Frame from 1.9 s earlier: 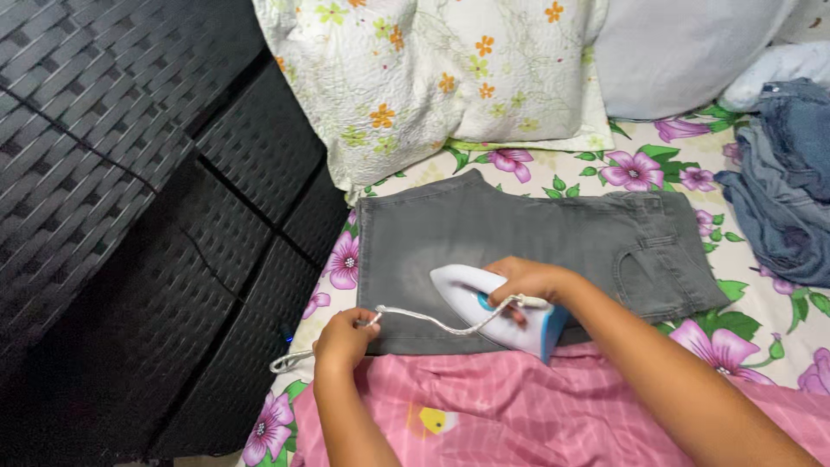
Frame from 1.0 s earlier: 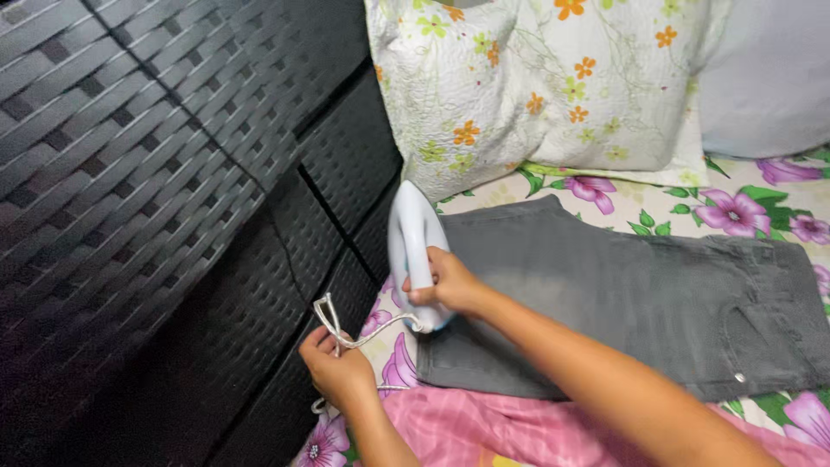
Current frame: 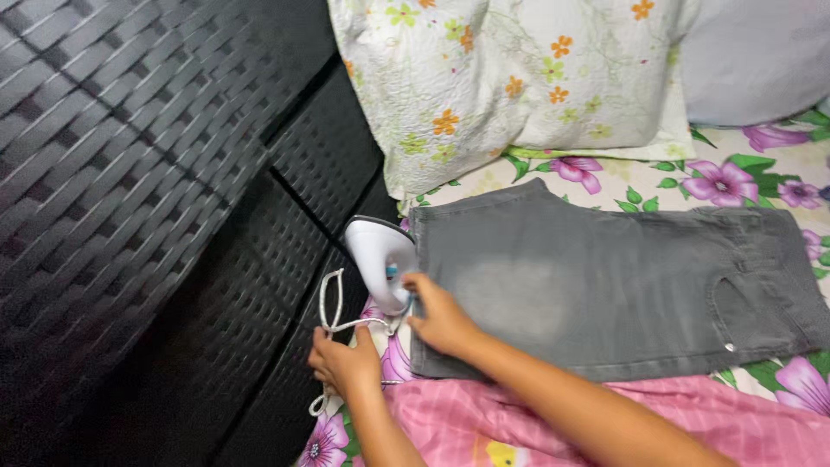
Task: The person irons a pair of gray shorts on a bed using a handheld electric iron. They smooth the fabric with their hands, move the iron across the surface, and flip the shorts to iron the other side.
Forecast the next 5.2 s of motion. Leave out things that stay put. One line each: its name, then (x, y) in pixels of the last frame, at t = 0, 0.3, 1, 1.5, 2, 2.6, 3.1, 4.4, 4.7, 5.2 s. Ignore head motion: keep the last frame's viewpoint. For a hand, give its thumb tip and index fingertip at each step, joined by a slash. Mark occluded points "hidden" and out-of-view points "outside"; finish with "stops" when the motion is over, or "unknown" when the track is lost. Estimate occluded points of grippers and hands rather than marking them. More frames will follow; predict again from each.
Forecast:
white and blue electric iron: (383, 263) (415, 265) stops
gray denim shorts: (603, 285) (603, 285) (552, 280) (551, 277) (600, 237) (680, 275) (757, 340) (627, 252) (633, 228) (681, 237)
left hand: (363, 324)/(314, 327) (428, 295)/(396, 285) (807, 341)/(786, 283) (715, 270)/(710, 271) (539, 139)/(533, 146) (514, 172)/(502, 179) (739, 193)/(758, 181) (639, 324)/(647, 339) (555, 275)/(530, 266) (613, 227)/(601, 233)
right hand: (407, 321)/(406, 281) (621, 304)/(636, 262) outside/(778, 278) (752, 279)/(752, 272) outside outside outside (766, 152)/(745, 161) outside outside

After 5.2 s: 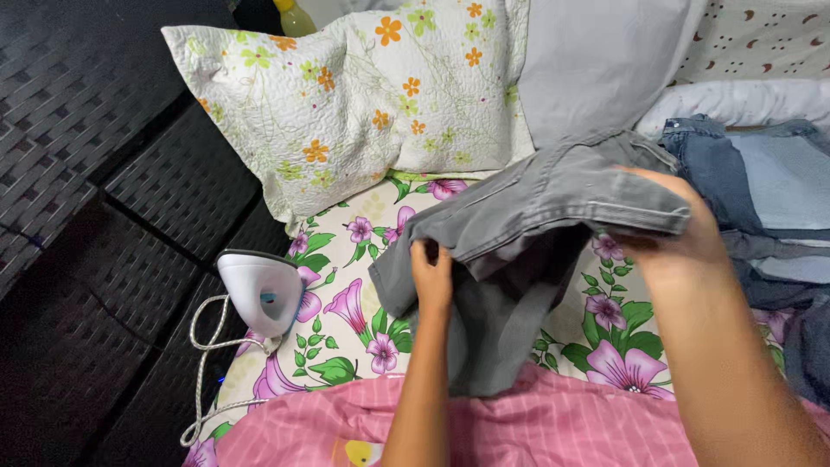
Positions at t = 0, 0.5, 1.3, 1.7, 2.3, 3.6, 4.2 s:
gray denim shorts: (512, 246) (529, 248) (554, 229) (557, 246) (482, 246) (457, 259) (476, 265)
left hand: (442, 242)/(440, 248) (447, 232)/(464, 241) (420, 200)/(447, 201) (467, 271)/(497, 274) (353, 191)/(369, 178) (403, 328)/(386, 311) (395, 321)/(394, 318)
right hand: (635, 169)/(610, 168) (650, 170)/(621, 164) (768, 138)/(732, 123) (752, 131)/(719, 108) (651, 144)/(620, 142) (582, 298)/(605, 277) (562, 273)/(576, 247)

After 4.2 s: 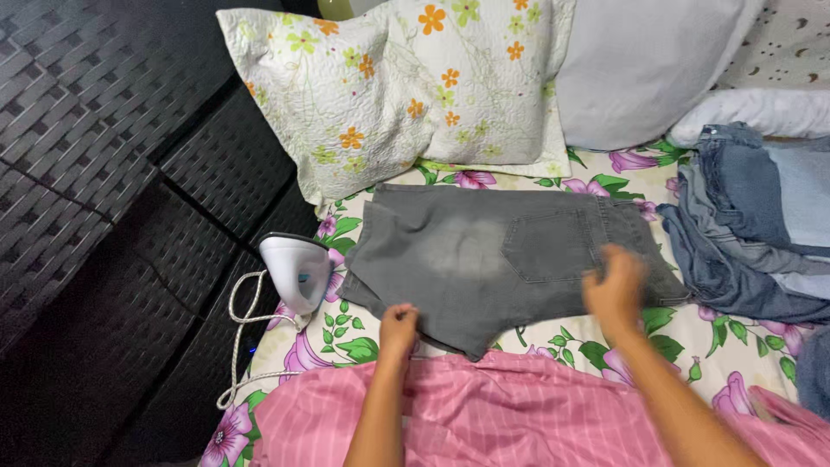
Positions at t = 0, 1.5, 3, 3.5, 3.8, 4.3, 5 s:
left hand: (417, 311)/(415, 308) (360, 305)/(349, 297) (375, 294)/(360, 298) (361, 303)/(360, 292) (361, 308)/(340, 311) (354, 310)/(345, 311) (373, 306)/(349, 305)
right hand: (589, 271)/(605, 246) (459, 356)/(459, 345) (494, 352)/(490, 328) (479, 353)/(479, 353) (472, 362)/(472, 355) (475, 360)/(482, 359) (464, 287)/(464, 283)

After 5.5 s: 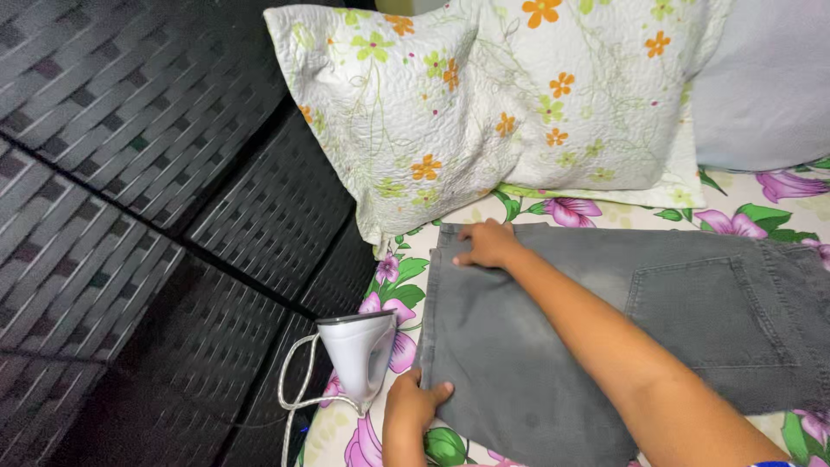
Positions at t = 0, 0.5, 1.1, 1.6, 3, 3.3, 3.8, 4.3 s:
left hand: (449, 386)/(425, 375) (426, 382)/(403, 375) (473, 355)/(431, 344) (539, 342)/(507, 310) (435, 247)/(415, 233) (554, 287)/(543, 255) (502, 319)/(479, 288) (525, 357)/(498, 320)
right hand: (461, 264)/(466, 242) (466, 230)/(469, 219) (488, 246)/(491, 229) (583, 285)/(590, 256) (603, 234)/(611, 223) (568, 261)/(566, 238) (598, 321)/(604, 283) (696, 373)/(703, 339)

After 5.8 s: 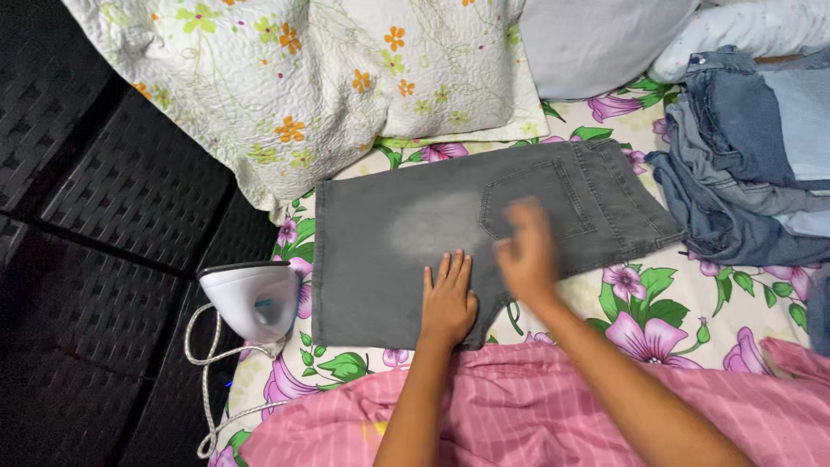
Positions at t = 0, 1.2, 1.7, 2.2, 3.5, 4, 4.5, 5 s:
left hand: (470, 294)/(466, 257) (407, 213)/(397, 189) (384, 209)/(365, 188) (369, 317)/(359, 280) (316, 342)/(308, 338) (331, 334)/(321, 320) (330, 343)/(317, 354) (321, 348)/(319, 355)
right hand: (506, 245)/(514, 216) (406, 216)/(402, 190) (398, 216)/(403, 186) (390, 294)/(392, 255) (393, 341)/(391, 299) (378, 360)/(369, 324) (379, 321)/(378, 310) (369, 374)/(352, 342)

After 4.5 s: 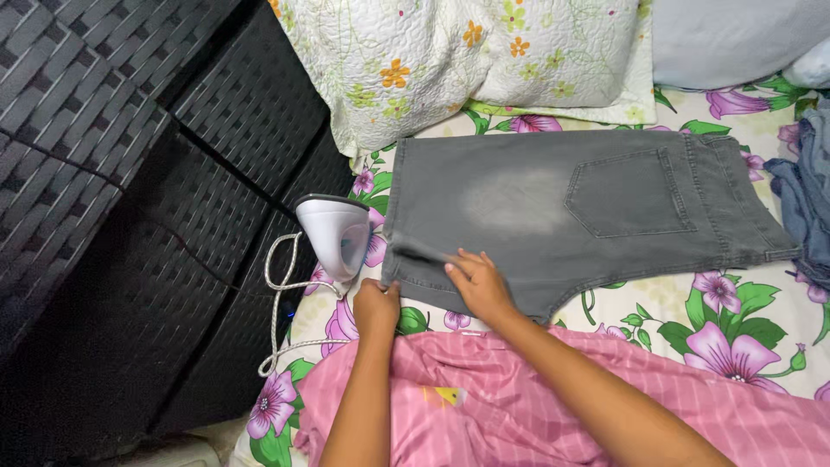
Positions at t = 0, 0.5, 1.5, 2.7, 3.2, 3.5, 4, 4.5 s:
gray denim shorts: (565, 215) (569, 209) (567, 210) (534, 221) (527, 226) (531, 222) (523, 227) (532, 221)
left hand: (395, 282)/(380, 289) (384, 284)/(380, 291) (523, 274)/(495, 231) (604, 247)/(606, 215) stops
right hand: (449, 268)/(448, 259) (432, 315)/(421, 282) (532, 260)/(538, 225) (740, 221)/(780, 217) (731, 231)/(734, 225) (701, 226)/(705, 211) (732, 230)/(733, 230) (721, 222)/(717, 215)

